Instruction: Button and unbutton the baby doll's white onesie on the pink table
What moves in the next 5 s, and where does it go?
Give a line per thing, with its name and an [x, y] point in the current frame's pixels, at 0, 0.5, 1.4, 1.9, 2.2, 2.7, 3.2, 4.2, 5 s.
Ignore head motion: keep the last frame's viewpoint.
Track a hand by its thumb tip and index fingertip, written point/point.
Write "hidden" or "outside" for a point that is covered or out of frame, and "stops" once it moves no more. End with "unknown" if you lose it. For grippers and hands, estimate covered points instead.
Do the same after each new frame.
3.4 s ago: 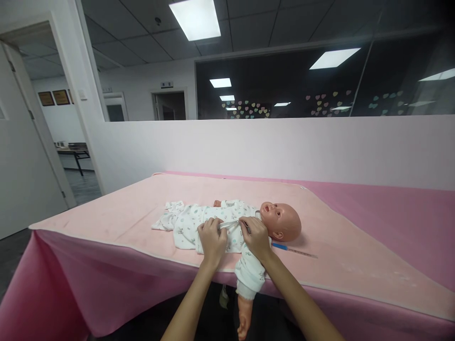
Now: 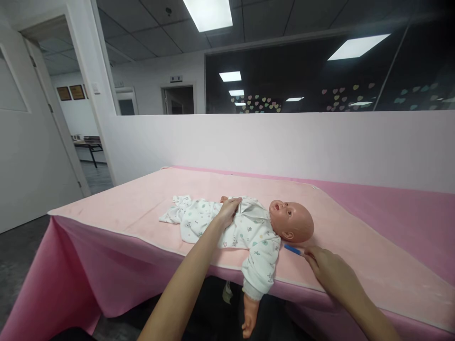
thermometer with blue cap: [303, 253] [264, 212] hidden hidden hidden hidden hidden hidden hidden
left hand: [245, 198]/[244, 203] [240, 197]/[241, 200] [249, 191]/[250, 197] [240, 197]/[242, 193] [241, 194]/[242, 196] [244, 191]/[246, 191] [243, 189]/[247, 191] [245, 201]/[247, 197] [249, 196]/[242, 200]
right hand: [309, 254]/[305, 258] [268, 213]/[268, 223] [249, 206]/[251, 202] [246, 205]/[247, 201] [246, 210]/[248, 207] unknown

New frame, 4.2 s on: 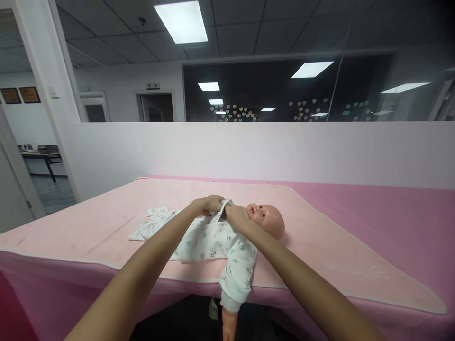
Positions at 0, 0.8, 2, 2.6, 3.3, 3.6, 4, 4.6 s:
right hand: [229, 216]/[228, 212] [242, 220]/[242, 223] [287, 212]/[279, 210] [280, 213]/[267, 212] [278, 212]/[265, 212] [279, 212]/[265, 212] [284, 213]/[273, 212] [280, 213]/[267, 213]

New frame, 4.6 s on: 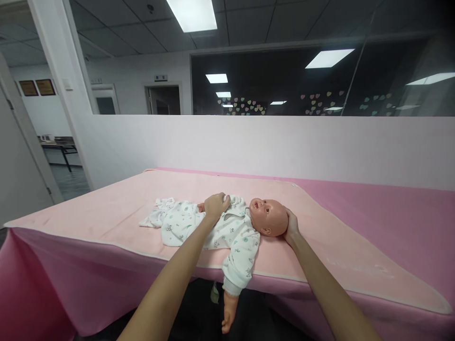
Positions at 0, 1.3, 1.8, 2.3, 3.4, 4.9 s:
thermometer with blue cap: hidden hidden hidden [243, 192] hidden [282, 248]
left hand: [227, 196]/[225, 199] [222, 198]/[225, 203] [222, 199]/[225, 205] [226, 203]/[229, 207] [228, 206]/[231, 205] [235, 210]/[241, 215]
right hand: [284, 207]/[271, 207] [232, 210]/[230, 211] [244, 200]/[241, 205] [272, 194]/[266, 190] [263, 234]/[259, 229] [242, 216]/[236, 210]

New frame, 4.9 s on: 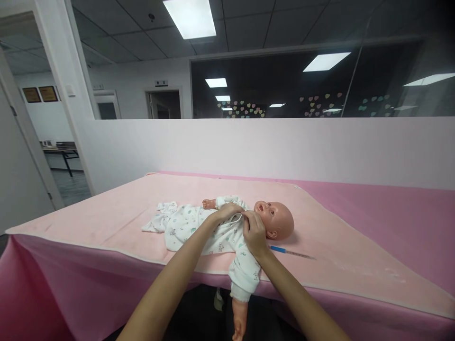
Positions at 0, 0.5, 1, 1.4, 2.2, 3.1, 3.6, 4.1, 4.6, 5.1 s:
left hand: [240, 213]/[246, 218] [242, 216]/[246, 216] [242, 214]/[245, 214] [243, 213]/[247, 214] [241, 219]/[245, 213] [242, 216]/[245, 212] [242, 215]/[242, 207] [244, 217]/[243, 209] stops

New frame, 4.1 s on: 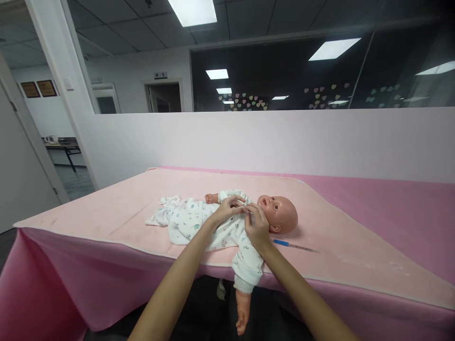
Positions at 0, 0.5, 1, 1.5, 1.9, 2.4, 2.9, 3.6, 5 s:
left hand: [246, 211]/[246, 203] [248, 213]/[246, 206] [246, 211]/[247, 205] [243, 217]/[250, 208] [233, 212]/[236, 212] [225, 210]/[228, 213] [229, 215]/[232, 213] [232, 219]/[237, 210] [230, 218]/[233, 208]
right hand: [250, 213]/[243, 208] [253, 211]/[249, 205] [247, 215]/[243, 208] [249, 215]/[244, 208] [239, 214]/[230, 210] [232, 217]/[230, 215] [234, 213]/[231, 214] [235, 216]/[232, 217] [235, 213]/[233, 214]

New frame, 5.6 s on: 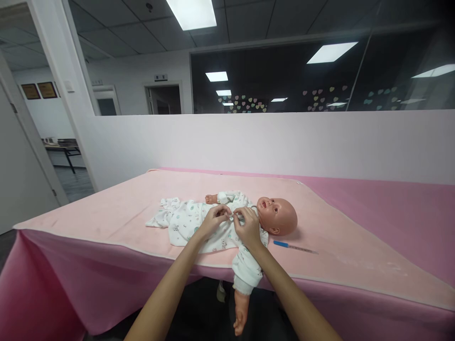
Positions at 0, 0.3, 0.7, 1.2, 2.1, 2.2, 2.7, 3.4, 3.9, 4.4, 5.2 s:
left hand: [230, 218]/[232, 216] [232, 219]/[234, 218] [218, 225]/[219, 224] [213, 227]/[213, 227] [214, 227]/[214, 229] [214, 228]/[213, 229] [215, 226]/[214, 228] [214, 228]/[215, 229] [211, 224]/[213, 222] [214, 225]/[216, 222] [211, 223]/[214, 218]
right hand: [238, 216]/[234, 216] [238, 213]/[235, 212] [230, 215]/[224, 217] [217, 222]/[217, 226] [215, 224]/[216, 227] [214, 225]/[215, 228] [215, 223]/[216, 227] [214, 226]/[215, 230] [217, 221]/[217, 225] [218, 222]/[216, 224] [217, 221]/[213, 221]

